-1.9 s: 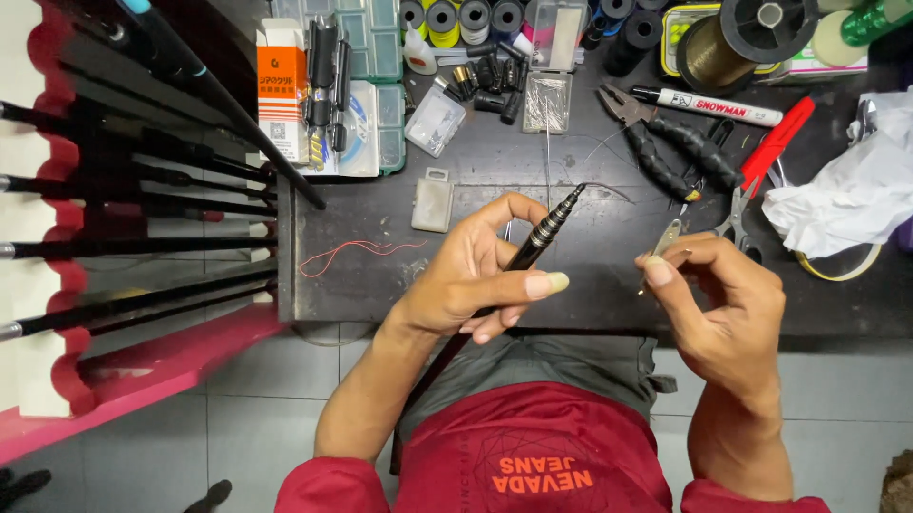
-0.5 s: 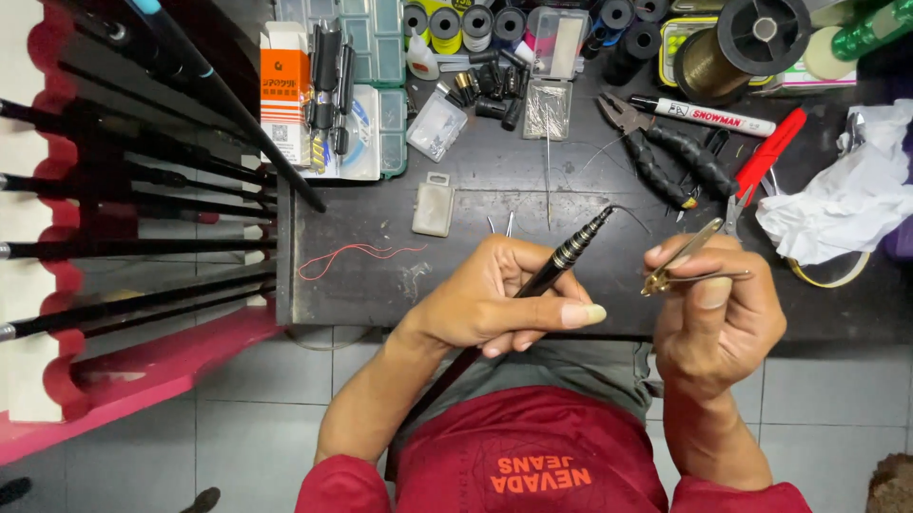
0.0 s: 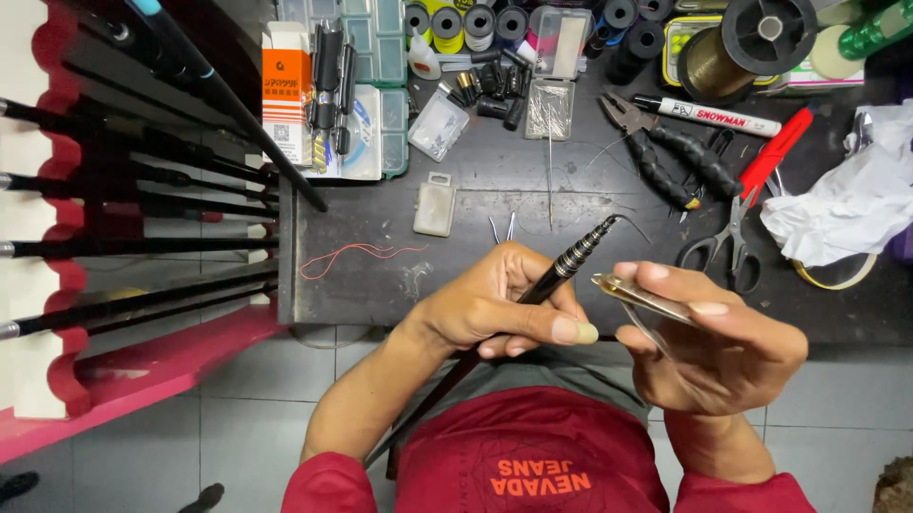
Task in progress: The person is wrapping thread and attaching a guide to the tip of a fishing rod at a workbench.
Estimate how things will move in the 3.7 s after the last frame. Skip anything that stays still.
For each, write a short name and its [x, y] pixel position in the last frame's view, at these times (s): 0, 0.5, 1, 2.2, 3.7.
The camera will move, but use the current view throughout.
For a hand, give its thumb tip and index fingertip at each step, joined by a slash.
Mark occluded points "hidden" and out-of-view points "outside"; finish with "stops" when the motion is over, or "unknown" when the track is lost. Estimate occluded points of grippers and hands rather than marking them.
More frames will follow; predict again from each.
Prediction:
black telescopic fishing rod: [542, 288] [544, 294] [544, 297] [535, 271] [507, 167]
gold nail clipper: [639, 301] [624, 309] [624, 311] [651, 254] [616, 250]
left hand: [578, 333]/[583, 336] [578, 341]/[585, 343] [580, 344]/[587, 344] [600, 307]/[593, 311] [538, 183]/[539, 190]
right hand: [629, 339]/[710, 315] [610, 343]/[682, 320] [611, 342]/[677, 320] [645, 251]/[690, 214] unknown

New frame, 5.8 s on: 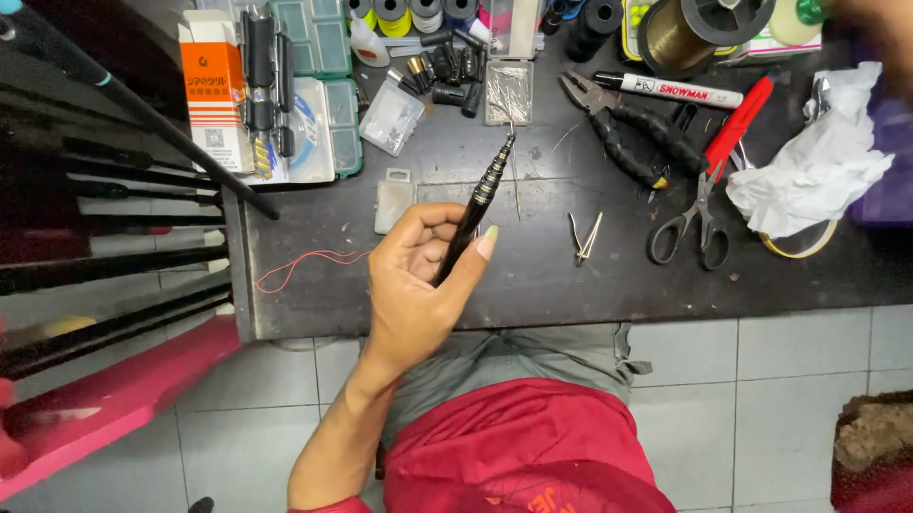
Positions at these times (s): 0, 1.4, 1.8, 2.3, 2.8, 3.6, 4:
black telescopic fishing rod: [461, 239] [497, 284] [446, 273] [322, 247] [324, 252] [343, 266] [374, 267]
black-handled scissors: [699, 208] [699, 208] [699, 208] [699, 208] [699, 208] [719, 207] [754, 216]
left hand: [489, 238]/[474, 220] [556, 307]/[548, 274] [495, 270]/[474, 306] [377, 231]/[382, 254] [376, 235]/[382, 264] [393, 254]/[398, 275] [423, 256]/[428, 275]
right hand: [798, 1]/[832, 51] [563, 289]/[551, 283] [601, 305]/[595, 304] [881, 314]/[872, 325] [866, 160]/[836, 166] [777, 217]/[780, 205] [829, 174]/[815, 175]

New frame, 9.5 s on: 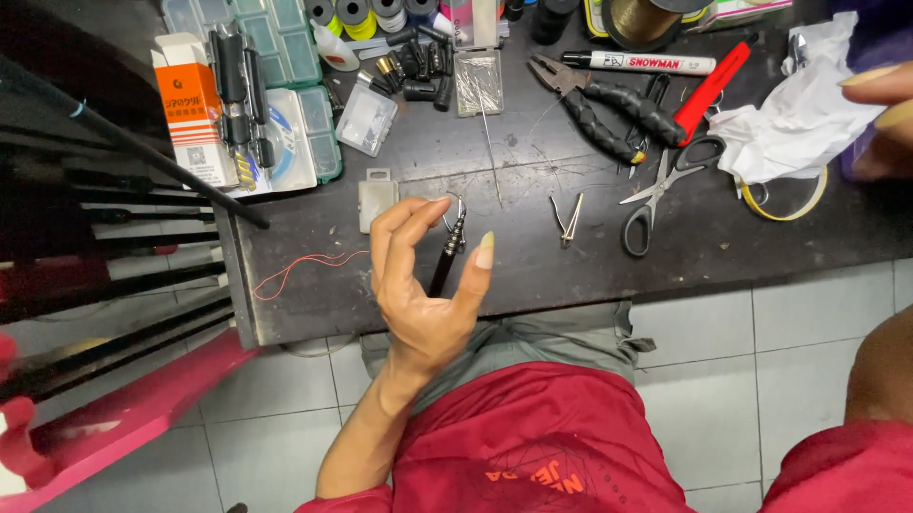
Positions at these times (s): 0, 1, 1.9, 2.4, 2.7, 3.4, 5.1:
black telescopic fishing rod: [441, 275] [403, 353] stops
black-handled scissors: [662, 187] [662, 187] [662, 187] [662, 187] [662, 187] [662, 187] [673, 203]
left hand: [483, 245]/[447, 208] [395, 242]/[412, 212] [346, 327]/[364, 319] [400, 318]/[399, 306] [400, 297]/[400, 280] [618, 290]/[593, 170] [326, 139]/[333, 125]

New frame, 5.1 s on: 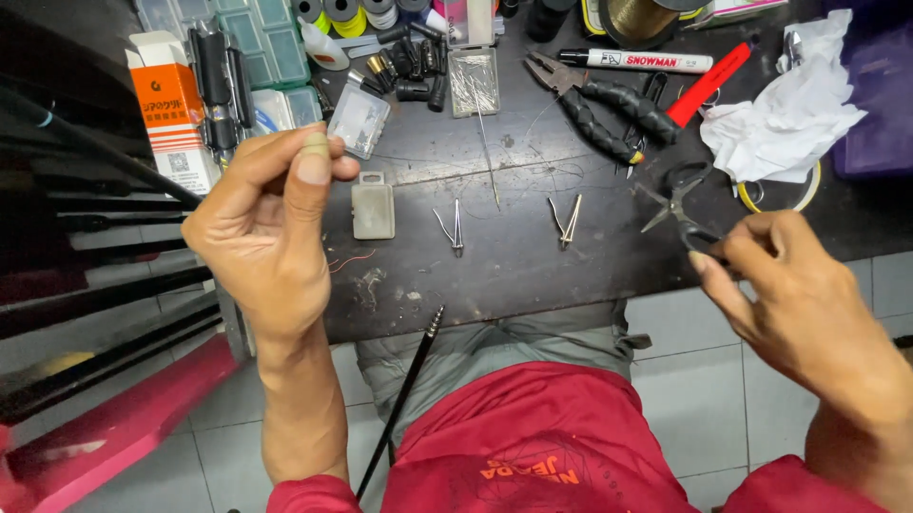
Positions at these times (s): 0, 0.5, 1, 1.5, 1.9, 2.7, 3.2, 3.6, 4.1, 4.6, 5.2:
black-handled scissors: [673, 208] [788, 147] [764, 158] [689, 222] [682, 222] [689, 180] [672, 216] [669, 216] [646, 233] [604, 99] [830, 64]
left hand: [318, 153]/[326, 138] [416, 218]/[427, 212] [407, 230]/[427, 126] [593, 237]/[599, 228] [551, 216]/[557, 223] [548, 234]/[539, 192] [567, 227]/[576, 220] [529, 198]/[535, 207] [515, 147]/[529, 165] [678, 198]/[699, 208] [514, 315]/[529, 316]
right hand: [702, 263]/[730, 259] [829, 115]/[838, 132] [854, 197]/[864, 189] [856, 180]/[807, 218] [838, 171]/[796, 221] [891, 148]/[831, 185] [849, 182]/[792, 223] [846, 175]/[797, 224] [807, 198]/[764, 231] [706, 223]/[686, 233] outside/[901, 124]

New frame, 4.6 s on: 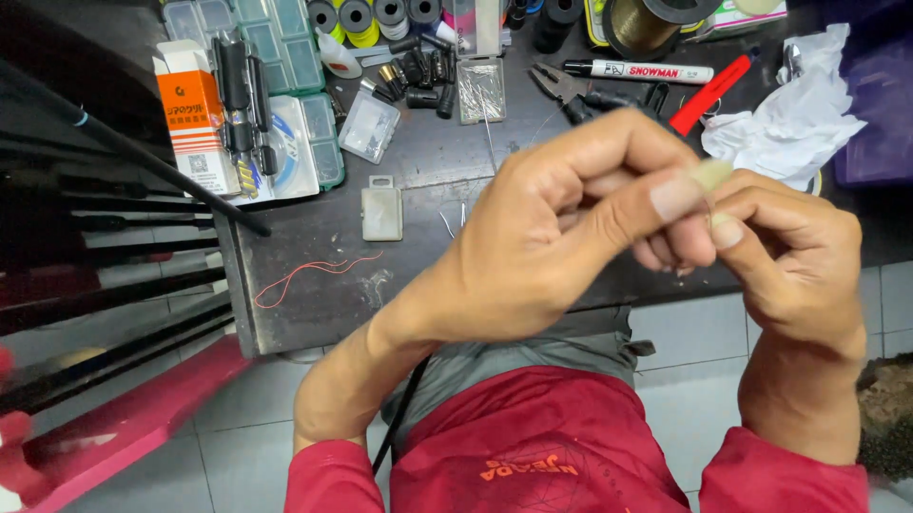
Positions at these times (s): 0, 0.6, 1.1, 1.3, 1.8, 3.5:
black-handled scissors: [611, 103] [832, 75] [764, 56] [751, 58] [730, 70] [730, 70]
left hand: [679, 190]/[700, 202] [523, 304]/[537, 307] [531, 268]/[544, 281] [553, 229]/[546, 252] [558, 209]/[563, 229] [502, 250]/[491, 269]
right hand: [709, 224]/[690, 234] outside/[904, 133] [718, 85]/[730, 93] [688, 104]/[712, 87] [583, 242]/[570, 255] [851, 262]/[827, 262]

